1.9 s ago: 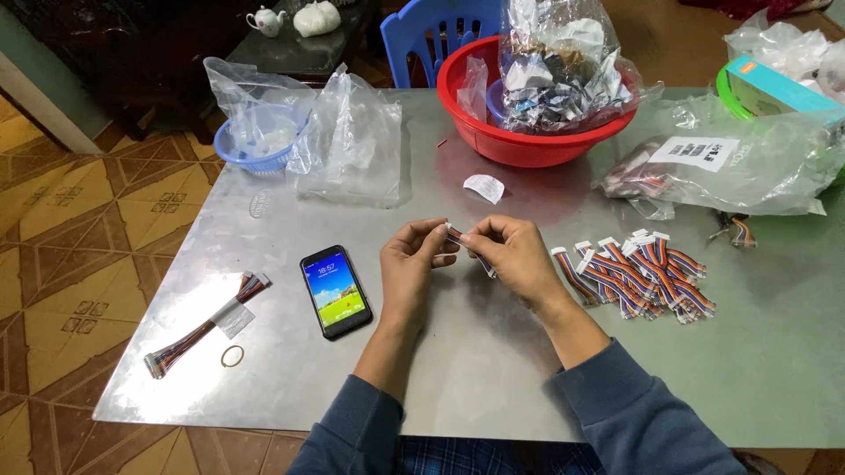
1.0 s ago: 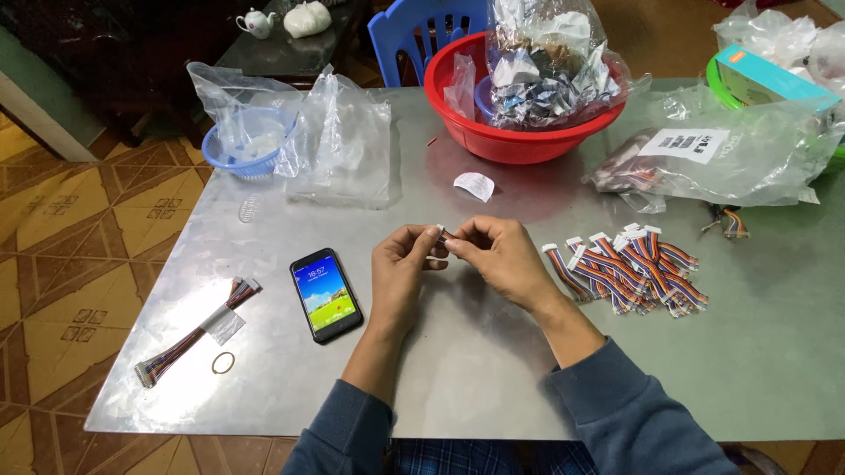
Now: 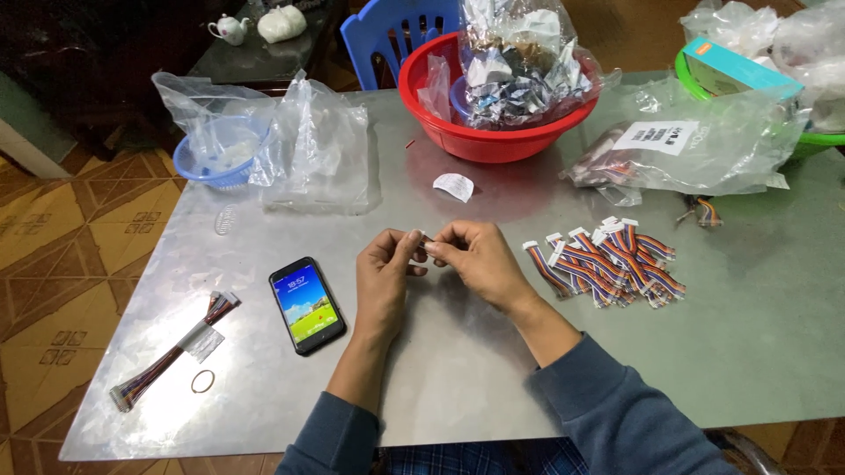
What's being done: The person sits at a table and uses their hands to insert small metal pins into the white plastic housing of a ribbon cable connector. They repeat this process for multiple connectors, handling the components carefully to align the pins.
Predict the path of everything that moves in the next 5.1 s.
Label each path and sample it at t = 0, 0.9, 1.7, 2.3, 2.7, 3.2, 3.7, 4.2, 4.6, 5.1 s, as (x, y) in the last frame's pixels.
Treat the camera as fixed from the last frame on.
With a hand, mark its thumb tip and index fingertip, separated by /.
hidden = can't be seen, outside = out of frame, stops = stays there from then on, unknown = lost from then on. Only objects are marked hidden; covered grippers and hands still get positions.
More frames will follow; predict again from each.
multicolored ribbon cable with white connector: (429, 241) (618, 242) hidden hidden hidden hidden hidden hidden hidden hidden
multicolored ribbon cable with metal pins: hidden hidden hidden hidden (438, 244) (436, 248) (438, 242) (448, 233) (443, 227) (441, 226)
left hand: (417, 232)/(423, 245) (429, 240)/(431, 234) (424, 244)/(433, 243) (422, 243)/(425, 238) (420, 250)/(419, 235) (417, 251)/(417, 240) (408, 249)/(413, 234) (428, 245)/(432, 240) (438, 246)/(442, 246) (444, 252)/(449, 251)
right hand: (429, 248)/(427, 251) (607, 231)/(622, 229) (615, 203)/(624, 210) (430, 253)/(428, 260) (434, 246)/(430, 243) (432, 248)/(427, 242) (431, 247)/(427, 242) (444, 216)/(448, 216) (439, 216)/(441, 218) (429, 239)/(436, 236)

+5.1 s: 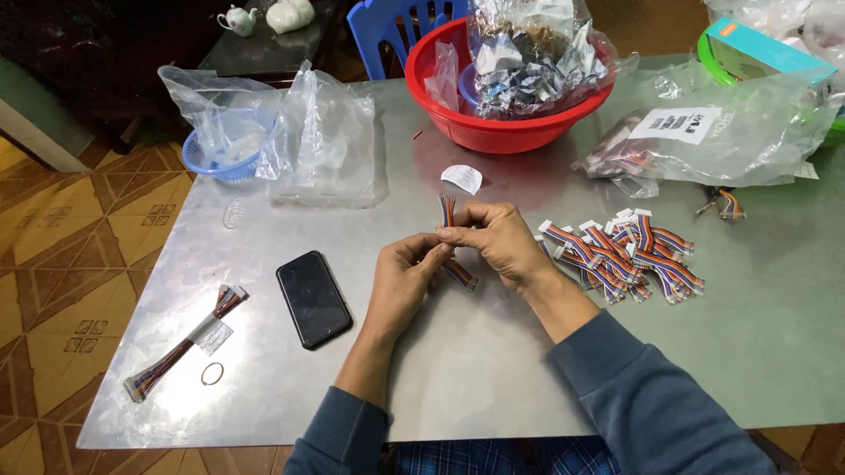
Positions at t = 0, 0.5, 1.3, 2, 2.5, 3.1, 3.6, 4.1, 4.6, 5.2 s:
multicolored ribbon cable with metal pins: (448, 219) (449, 216) (448, 218) (431, 216) (438, 213) (443, 214) (446, 214) (455, 214) (468, 210) (478, 201)
left hand: (451, 246)/(456, 244) (451, 247)/(453, 248) (456, 245)/(458, 246) (441, 233)/(440, 236) (443, 232)/(443, 234) (438, 232)/(441, 231) (439, 232)/(442, 231) (447, 235)/(451, 236) (439, 254)/(437, 248) (424, 227)/(417, 212)
right hand: (436, 233)/(443, 229) (438, 227)/(444, 222) (446, 195)/(446, 199) (436, 222)/(438, 220) (436, 227)/(440, 223) (438, 224)/(443, 221) (436, 226)/(441, 221) (438, 225)/(440, 219) (450, 207)/(451, 206) (455, 210)/(458, 207)

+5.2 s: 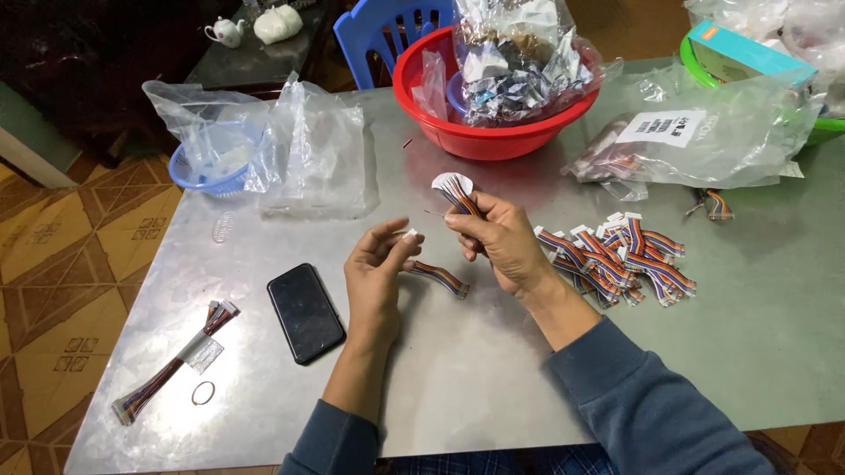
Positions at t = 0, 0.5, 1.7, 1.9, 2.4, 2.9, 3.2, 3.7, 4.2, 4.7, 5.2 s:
multicolored ribbon cable with metal pins: (467, 210) (459, 216) (456, 222) (454, 222) (455, 224) (454, 223) (453, 225) (448, 229) (444, 236) (446, 230) (452, 225)
right hand: (444, 219)/(448, 216) (432, 229)/(436, 225) (429, 236)/(435, 229) (427, 236)/(433, 228) (427, 236)/(430, 228) (428, 235)/(430, 230) (428, 238)/(429, 230) (424, 244)/(428, 237) (428, 241)/(431, 241) (427, 237)/(430, 236) (425, 236)/(433, 232)

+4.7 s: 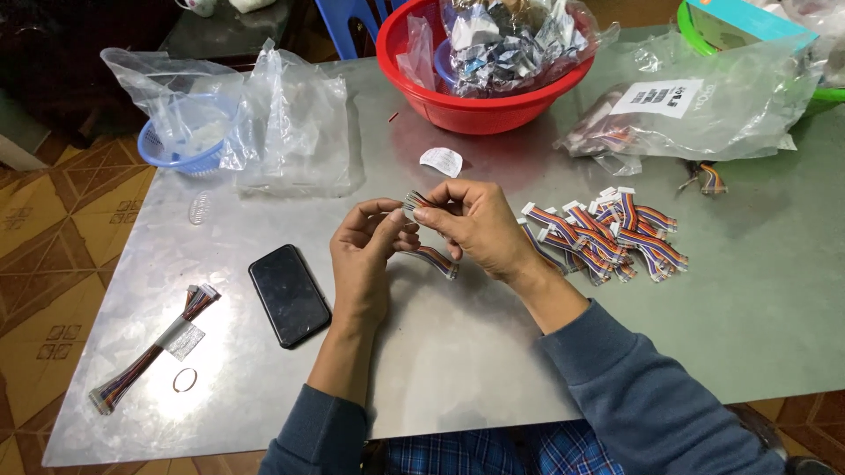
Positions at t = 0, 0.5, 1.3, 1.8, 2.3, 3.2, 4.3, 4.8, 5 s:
right hand: (414, 215)/(418, 214) (411, 214)/(420, 210) (426, 214)/(425, 211) (426, 218)/(426, 212) (424, 214)/(428, 213) (416, 213)/(418, 206) (417, 212)/(419, 210) (421, 192)/(419, 205) (415, 214)/(415, 213)

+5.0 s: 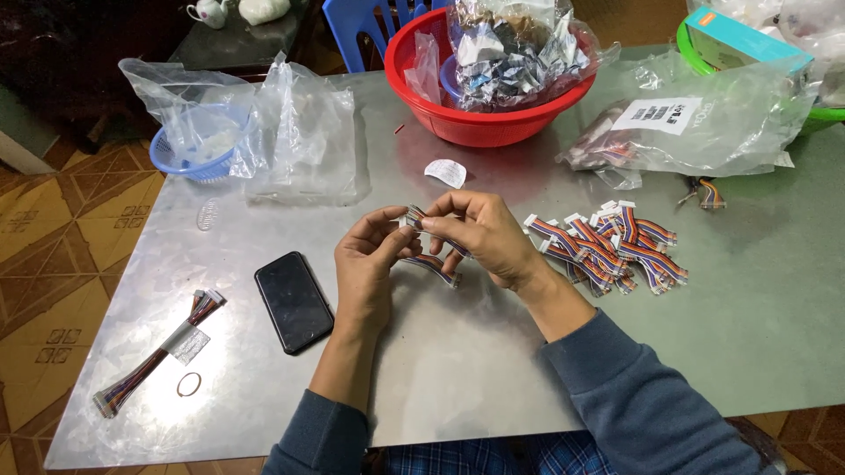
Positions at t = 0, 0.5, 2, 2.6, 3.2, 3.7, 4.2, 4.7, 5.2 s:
multicolored ribbon cable with metal pins: (440, 231) (433, 222) (442, 216) (442, 213) (442, 214) (441, 215) (441, 212) (439, 214) (439, 227)
right hand: (421, 224)/(420, 223) (421, 230)/(424, 227) (430, 226)/(435, 223) (428, 224)/(434, 222) (426, 223)/(431, 220) (424, 224)/(429, 220) (427, 223)/(428, 220) (424, 222)/(426, 217) (427, 199)/(422, 213)

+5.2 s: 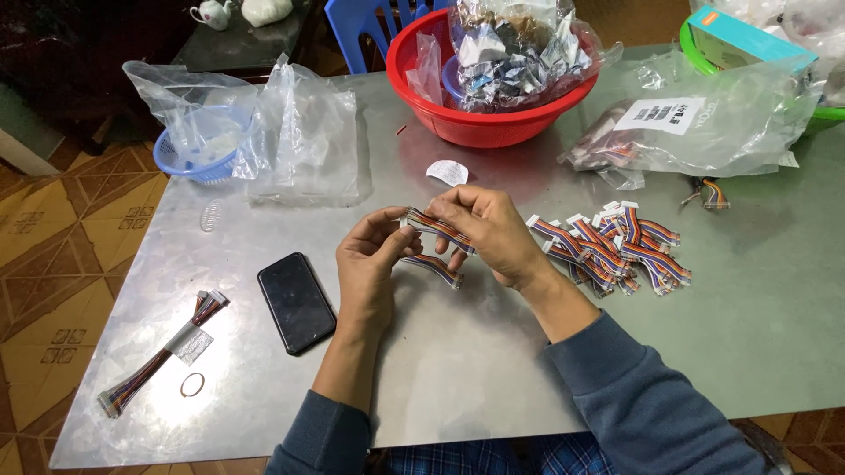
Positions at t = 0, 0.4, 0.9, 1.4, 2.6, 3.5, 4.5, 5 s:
right hand: (429, 200)/(423, 214) (424, 229)/(424, 225) (421, 226)/(422, 224) (428, 223)/(431, 219) (432, 226)/(436, 224) (427, 226)/(434, 222) (429, 226)/(432, 224) (431, 203)/(426, 212)

